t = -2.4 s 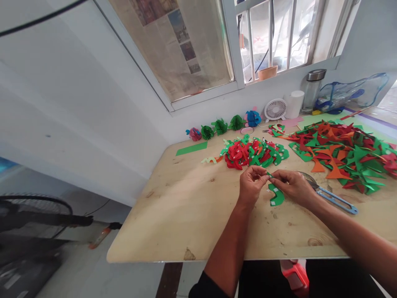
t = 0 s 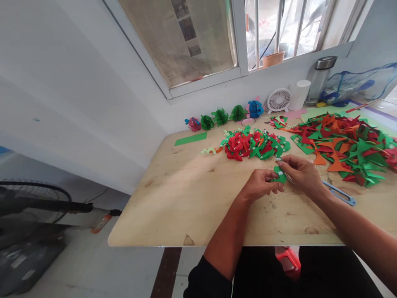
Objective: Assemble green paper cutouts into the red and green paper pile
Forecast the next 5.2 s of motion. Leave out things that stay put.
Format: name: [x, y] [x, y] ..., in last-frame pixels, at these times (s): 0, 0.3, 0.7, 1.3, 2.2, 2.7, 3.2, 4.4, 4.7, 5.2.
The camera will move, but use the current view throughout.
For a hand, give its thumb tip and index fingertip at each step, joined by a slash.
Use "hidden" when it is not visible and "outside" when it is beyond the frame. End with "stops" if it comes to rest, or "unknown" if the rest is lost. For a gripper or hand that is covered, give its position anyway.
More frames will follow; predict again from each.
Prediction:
green curved paper cutout: [280, 175] [280, 174] [283, 171] [282, 168] [275, 164] [275, 163] [275, 163] [281, 165] [279, 168] [275, 171]
left hand: [286, 186]/[280, 184] [288, 190]/[282, 182] [288, 185]/[281, 174] [286, 180]/[279, 171] [279, 173]/[276, 165] [280, 175]/[275, 162] [274, 164]/[272, 173] [277, 172]/[275, 179] [276, 167]/[274, 170] [272, 167]/[269, 170]
right hand: [276, 162]/[280, 168] [278, 161]/[280, 167] [280, 158]/[283, 162] [282, 155]/[283, 161] [278, 162]/[281, 171] [278, 162]/[281, 169] [277, 164]/[279, 171] [278, 161]/[282, 170] [275, 164]/[279, 171] [273, 167]/[281, 175]

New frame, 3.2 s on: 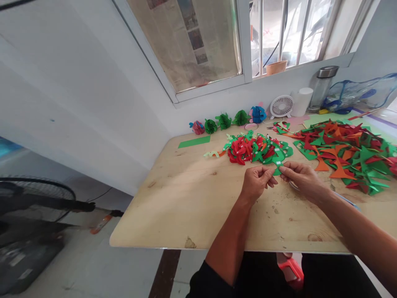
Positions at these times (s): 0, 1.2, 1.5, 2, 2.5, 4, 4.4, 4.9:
green curved paper cutout: [277, 168] [284, 170] [282, 173] [277, 176] [275, 176] [282, 167] stops
left hand: [277, 169]/[275, 178] [280, 177]/[278, 184] [279, 172]/[277, 175] [275, 171]/[272, 175] [274, 169]/[270, 174] [278, 170]/[275, 178] [275, 173]/[276, 173] [276, 173]/[279, 171]
right hand: [280, 168]/[282, 176] [281, 166]/[284, 175] [278, 168]/[281, 176] [275, 172]/[283, 180] [273, 174]/[282, 182] [278, 170]/[282, 178] [279, 167]/[282, 176] [277, 171]/[280, 177]

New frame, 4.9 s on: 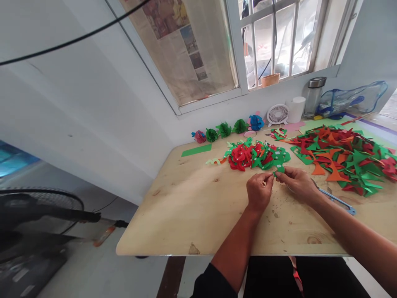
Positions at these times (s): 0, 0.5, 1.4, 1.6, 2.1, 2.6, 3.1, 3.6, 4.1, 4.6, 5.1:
green curved paper cutout: [279, 170] [279, 170] [279, 169] [279, 170] [279, 171] [278, 170] [272, 170] stops
right hand: [274, 175]/[278, 181] [273, 175]/[278, 181] [276, 171]/[281, 180] [275, 172]/[278, 180] [275, 174]/[279, 181] [275, 174]/[282, 182] [273, 175]/[273, 169] [275, 171]/[274, 172] stops

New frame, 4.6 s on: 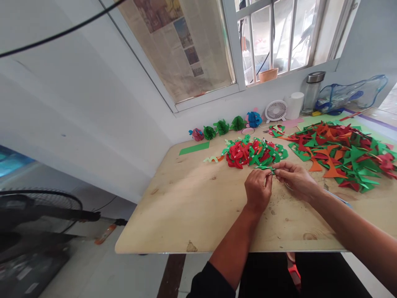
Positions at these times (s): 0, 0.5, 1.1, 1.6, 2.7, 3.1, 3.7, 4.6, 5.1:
left hand: [271, 176]/[273, 174] [270, 175]/[271, 173] [269, 175]/[272, 173] [267, 173]/[269, 172] [267, 172]/[269, 175] [265, 175]/[268, 173] [269, 174]/[272, 175] [271, 173]/[271, 177] [262, 168]/[261, 168]

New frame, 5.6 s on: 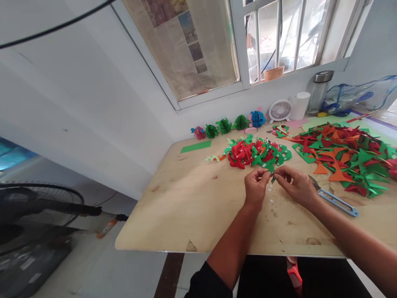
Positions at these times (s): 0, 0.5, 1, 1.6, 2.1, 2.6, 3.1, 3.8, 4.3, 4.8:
green curved paper cutout: [271, 170] [271, 168] [271, 168] [265, 173] [271, 179] [271, 179] [271, 176] [272, 174] [273, 175] [267, 181]
left hand: [271, 172]/[270, 173] [273, 173]/[274, 175] [272, 174]/[273, 175] [262, 171]/[259, 172] [271, 175]/[266, 174] [270, 174]/[271, 172] [271, 176]/[272, 176] [272, 178]/[278, 178] [272, 179]/[277, 181] [268, 173]/[267, 174]

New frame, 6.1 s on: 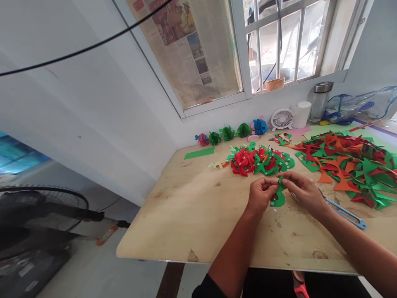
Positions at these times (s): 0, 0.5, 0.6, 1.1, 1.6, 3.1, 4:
left hand: [283, 185]/[278, 187] [281, 185]/[279, 186] [280, 184]/[279, 186] [282, 186]/[279, 189] [280, 186]/[279, 189] [275, 187]/[275, 181] [260, 183]/[257, 169]
right hand: [281, 181]/[278, 181] [280, 179]/[280, 182] [279, 179]/[280, 182] [279, 180]/[280, 183] [285, 177]/[280, 182] [277, 186]/[279, 190] [278, 187]/[279, 189]

